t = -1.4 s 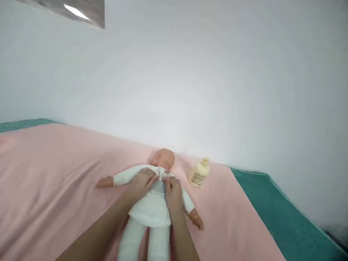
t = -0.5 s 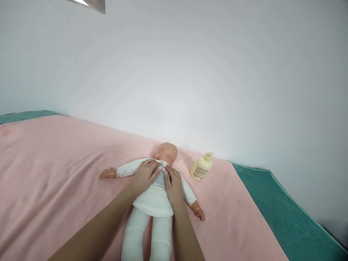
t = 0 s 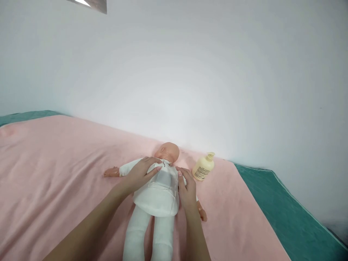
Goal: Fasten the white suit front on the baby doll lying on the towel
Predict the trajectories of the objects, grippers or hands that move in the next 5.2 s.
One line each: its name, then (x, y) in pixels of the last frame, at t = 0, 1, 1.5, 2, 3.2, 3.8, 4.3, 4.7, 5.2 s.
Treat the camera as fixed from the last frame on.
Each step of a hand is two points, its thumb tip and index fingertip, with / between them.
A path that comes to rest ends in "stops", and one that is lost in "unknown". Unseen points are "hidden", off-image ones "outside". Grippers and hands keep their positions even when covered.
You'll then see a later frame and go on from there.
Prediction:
left hand: (161, 166)/(162, 164) (151, 204)/(157, 202) (157, 196)/(155, 198) (158, 187)/(155, 191) (161, 168)/(163, 171) (163, 170)/(164, 171) (163, 171)/(163, 168) (163, 171)/(165, 166) (152, 227)/(159, 214)
right hand: (179, 172)/(174, 166) (164, 197)/(159, 207) (166, 191)/(160, 199) (170, 187)/(163, 193) (171, 167)/(165, 173) (169, 170)/(164, 172) (167, 172)/(164, 169) (175, 173)/(170, 170) (167, 202)/(159, 207)

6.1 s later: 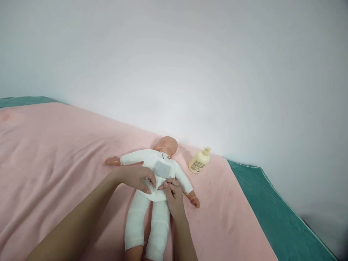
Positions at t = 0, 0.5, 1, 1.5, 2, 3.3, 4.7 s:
left hand: (151, 190)/(155, 187) (155, 187)/(159, 182) (160, 173)/(156, 177) (159, 157)/(161, 158) (160, 160)/(162, 161) (157, 172)/(159, 175) unknown
right hand: (165, 182)/(158, 187) (167, 181)/(160, 183) (168, 180)/(162, 178) (174, 158)/(169, 160) (169, 162)/(165, 163) (174, 176)/(165, 176) (169, 180)/(161, 181)

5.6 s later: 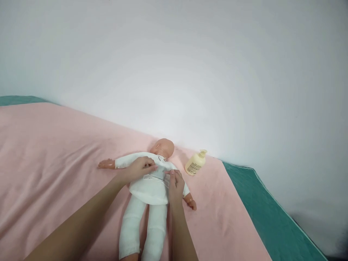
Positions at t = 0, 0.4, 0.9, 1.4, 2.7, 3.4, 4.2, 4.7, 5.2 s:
left hand: (158, 166)/(154, 172) (159, 163)/(158, 166) (158, 165)/(158, 164) (159, 166)/(159, 163) (148, 207)/(151, 198) (153, 192)/(153, 189) (155, 177)/(152, 181) (158, 162)/(159, 163) (158, 164)/(159, 164)
right hand: (172, 170)/(164, 172) (167, 161)/(161, 166) (165, 164)/(160, 164) (163, 164)/(160, 161) (160, 191)/(152, 199) (162, 183)/(156, 190) (165, 179)/(159, 181) (170, 161)/(164, 165) (165, 165)/(162, 165)

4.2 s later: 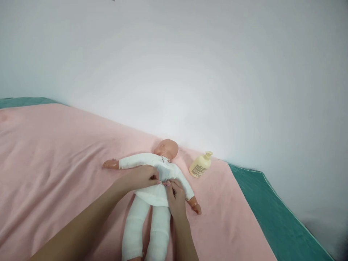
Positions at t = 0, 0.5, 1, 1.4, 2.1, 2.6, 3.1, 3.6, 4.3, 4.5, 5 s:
left hand: (159, 179)/(155, 183) (161, 163)/(162, 164) (162, 165)/(163, 165) (162, 166)/(163, 165) (159, 165)/(162, 161) (149, 207)/(156, 200) (150, 198)/(156, 194) (151, 192)/(155, 190) (160, 172)/(154, 178) (160, 165)/(160, 166) (162, 169)/(161, 167)
right hand: (168, 182)/(162, 184) (174, 163)/(168, 167) (169, 167)/(165, 167) (168, 166)/(163, 167) (173, 170)/(169, 166) (165, 194)/(157, 196) (161, 193)/(156, 195) (165, 187)/(158, 190) (171, 179)/(165, 179) (175, 169)/(168, 169) (170, 166)/(163, 168)

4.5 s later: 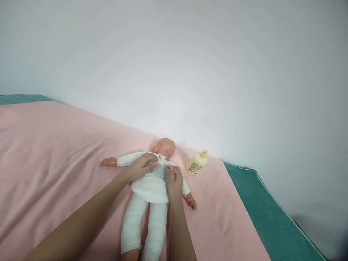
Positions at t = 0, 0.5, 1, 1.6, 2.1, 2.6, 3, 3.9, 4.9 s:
left hand: (158, 163)/(157, 164) (159, 167)/(158, 164) (159, 166)/(158, 163) (160, 167)/(159, 162) (154, 186)/(156, 186) (149, 204)/(151, 201) (151, 194)/(153, 191) (153, 184)/(154, 183) (161, 165)/(159, 166)
right hand: (173, 166)/(166, 167) (167, 164)/(161, 166) (164, 165)/(160, 165) (163, 166)/(161, 161) (169, 185)/(161, 182) (159, 190)/(153, 199) (164, 187)/(156, 191) (166, 183)/(159, 183) (166, 163)/(161, 166)

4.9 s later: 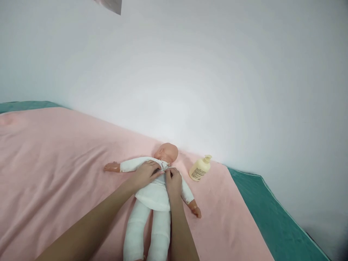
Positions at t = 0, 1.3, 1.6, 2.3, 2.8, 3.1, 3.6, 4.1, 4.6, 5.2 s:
left hand: (163, 171)/(161, 171) (162, 172)/(161, 169) (163, 172)/(161, 169) (152, 200)/(156, 193) (148, 209)/(152, 204) (154, 199)/(155, 196) (153, 193)/(156, 191) (157, 183)/(157, 185) (161, 168)/(159, 173) (162, 169)/(162, 168)
right hand: (169, 168)/(164, 171) (166, 171)/(162, 168) (165, 171)/(164, 165) (165, 184)/(159, 191) unknown

